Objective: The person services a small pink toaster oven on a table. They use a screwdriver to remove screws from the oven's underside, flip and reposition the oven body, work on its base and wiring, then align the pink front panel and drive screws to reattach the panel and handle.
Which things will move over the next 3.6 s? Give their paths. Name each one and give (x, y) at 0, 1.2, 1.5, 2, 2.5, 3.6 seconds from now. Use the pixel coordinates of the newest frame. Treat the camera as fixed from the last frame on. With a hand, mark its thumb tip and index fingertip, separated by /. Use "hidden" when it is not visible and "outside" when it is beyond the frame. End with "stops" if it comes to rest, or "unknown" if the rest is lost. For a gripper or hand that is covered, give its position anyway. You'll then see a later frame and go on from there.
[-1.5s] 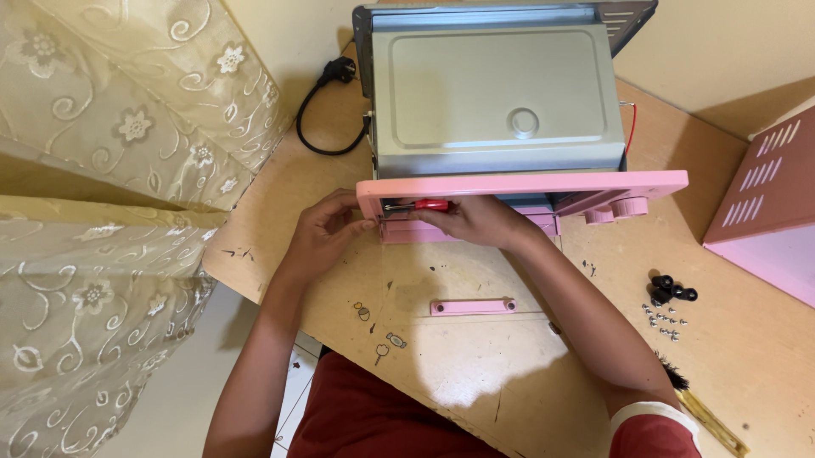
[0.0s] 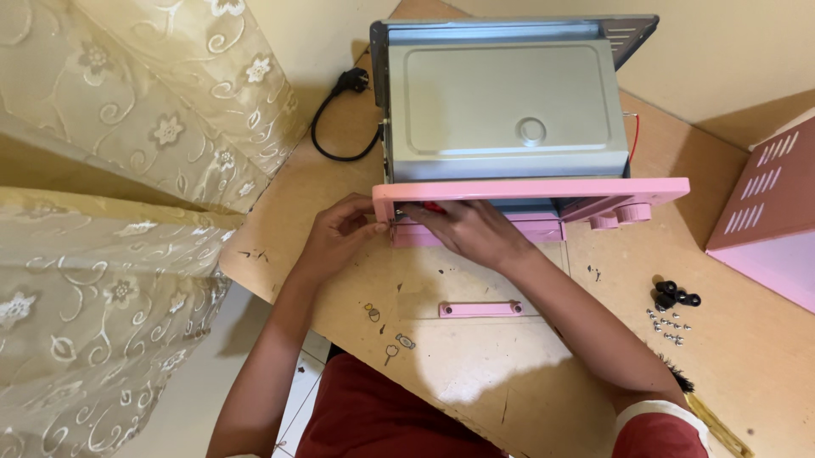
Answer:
right hand: (422, 220)/(411, 209) (424, 204)/(428, 220) (428, 225)/(423, 210) (414, 214)/(423, 224) (420, 221)/(411, 210) (421, 208)/(429, 222)

